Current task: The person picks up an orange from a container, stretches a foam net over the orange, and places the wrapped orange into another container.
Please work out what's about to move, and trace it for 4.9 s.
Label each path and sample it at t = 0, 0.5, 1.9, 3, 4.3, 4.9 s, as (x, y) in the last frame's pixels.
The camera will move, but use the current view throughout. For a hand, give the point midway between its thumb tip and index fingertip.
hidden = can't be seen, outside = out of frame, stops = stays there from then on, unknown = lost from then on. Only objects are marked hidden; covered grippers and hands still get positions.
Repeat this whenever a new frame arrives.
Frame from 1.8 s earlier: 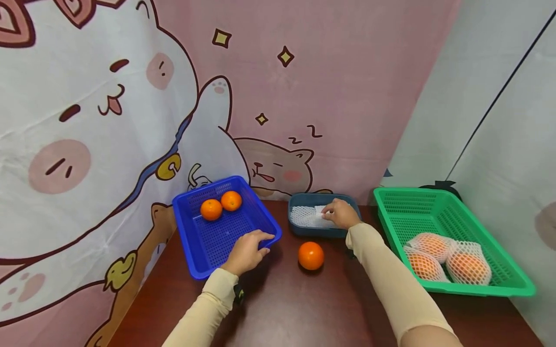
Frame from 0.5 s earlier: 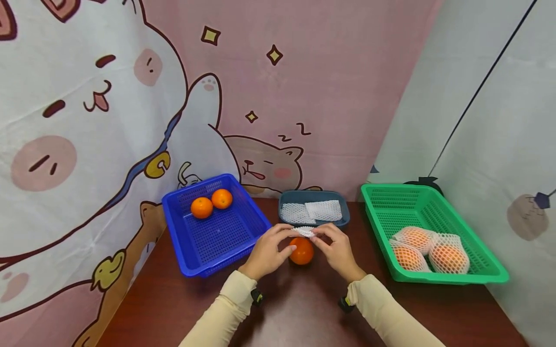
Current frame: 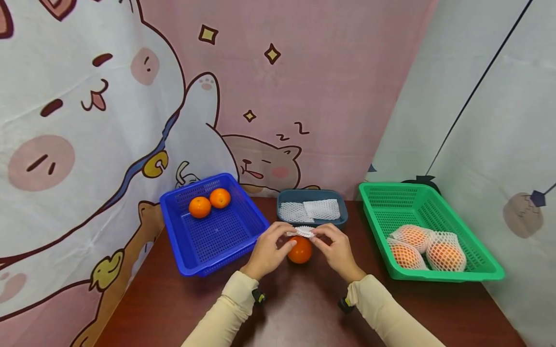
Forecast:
orange: (300, 251) (300, 251) (300, 251) (299, 247) (309, 240) (305, 243)
white foam net: (302, 231) (301, 236) (311, 245) (325, 247) (316, 255) (320, 245)
right hand: (317, 236) (313, 240) (313, 242) (329, 244) (317, 240) (326, 237)

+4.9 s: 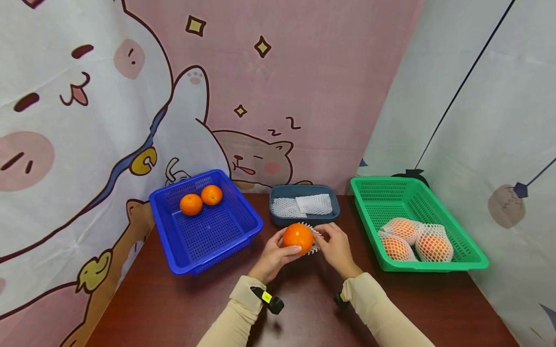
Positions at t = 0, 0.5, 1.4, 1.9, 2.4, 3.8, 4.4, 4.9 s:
orange: (298, 239) (290, 241) (287, 235) (290, 235) (291, 233) (303, 253) (303, 258) (306, 258)
white foam net: (313, 240) (303, 235) (293, 232) (293, 233) (292, 234) (301, 253) (302, 257) (304, 259)
left hand: (303, 238) (298, 241) (292, 235) (291, 232) (290, 233) (306, 250) (301, 248) (273, 237)
right hand: (319, 232) (308, 241) (300, 252) (303, 254) (300, 256) (310, 250) (308, 255) (312, 257)

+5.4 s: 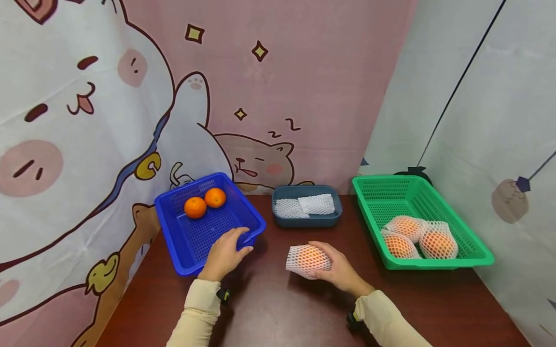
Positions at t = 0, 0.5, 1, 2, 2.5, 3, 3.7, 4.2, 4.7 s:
orange: (311, 260) (326, 240) (369, 196) (385, 196) (377, 207) (377, 210) (381, 211) stops
white foam net: (308, 260) (322, 239) (365, 196) (382, 195) (376, 207) (376, 210) (383, 211) stops
right hand: (315, 258) (332, 240) (376, 195) (392, 194) (382, 205) (381, 209) (389, 195) (378, 219) (376, 225)

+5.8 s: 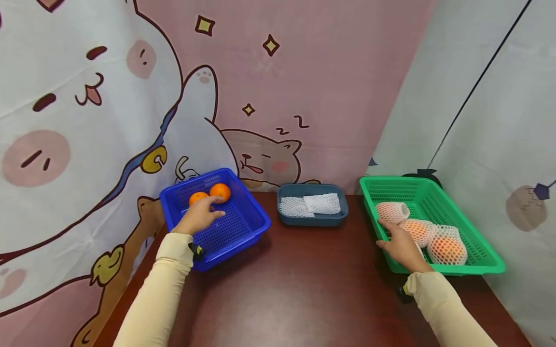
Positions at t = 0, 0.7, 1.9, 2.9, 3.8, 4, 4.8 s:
orange: (198, 200) (202, 200) (208, 203) (271, 208) (298, 248) stops
left hand: (230, 206) (209, 197) (214, 204) (283, 208) (309, 249) (310, 251) (307, 245)

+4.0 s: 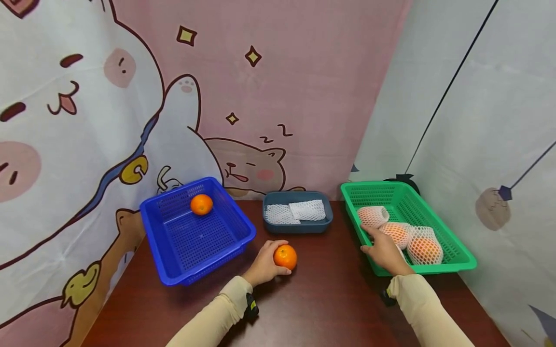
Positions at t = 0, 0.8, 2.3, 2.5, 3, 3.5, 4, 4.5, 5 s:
white foam net: (308, 210) (308, 210) (308, 210) (308, 210) (301, 211) (303, 211) (303, 212) (300, 202) (289, 208)
left hand: (296, 257) (293, 251) (254, 242) stops
right hand: (368, 236) (368, 236) (348, 210) (328, 200) (310, 211) (308, 217) (305, 215) (310, 202) (302, 211)

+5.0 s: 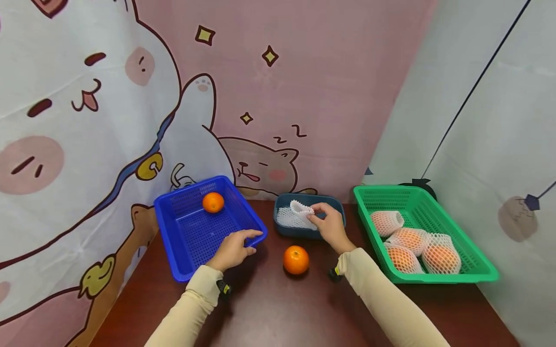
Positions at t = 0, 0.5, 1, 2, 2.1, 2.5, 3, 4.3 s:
orange: (295, 260) (295, 260) (295, 260) (295, 260) (295, 260) (295, 260) (294, 260) (303, 235)
white foam net: (301, 209) (297, 233) (295, 238) (296, 249) (298, 249) (302, 240) (314, 240) (311, 255)
left hand: (266, 243) (286, 235) (298, 239) (305, 246) (308, 244) (306, 238) (304, 253) (305, 235)
right hand: (315, 213) (309, 234) (307, 240) (306, 245) (304, 244) (308, 237) (319, 238) (312, 248)

